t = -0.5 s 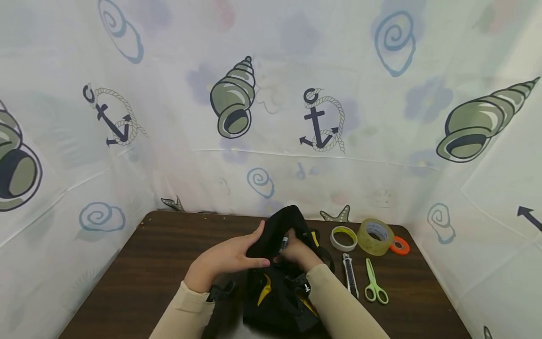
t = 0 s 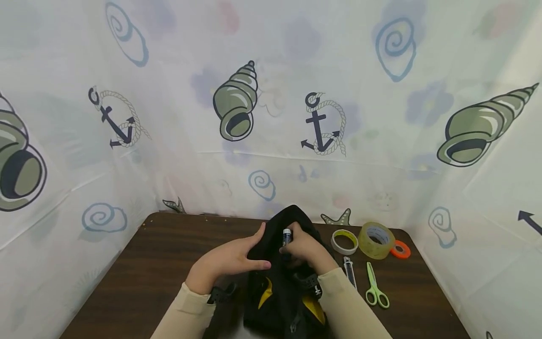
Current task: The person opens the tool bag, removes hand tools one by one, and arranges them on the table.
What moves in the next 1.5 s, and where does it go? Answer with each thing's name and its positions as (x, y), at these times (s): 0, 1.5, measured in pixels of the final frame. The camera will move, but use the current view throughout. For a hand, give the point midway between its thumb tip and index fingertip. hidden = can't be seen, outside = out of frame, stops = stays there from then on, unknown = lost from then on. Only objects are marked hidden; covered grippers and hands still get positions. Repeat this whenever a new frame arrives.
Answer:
glue stick with white cap: (287, 241) (399, 265)
right hand: (275, 241) (391, 265)

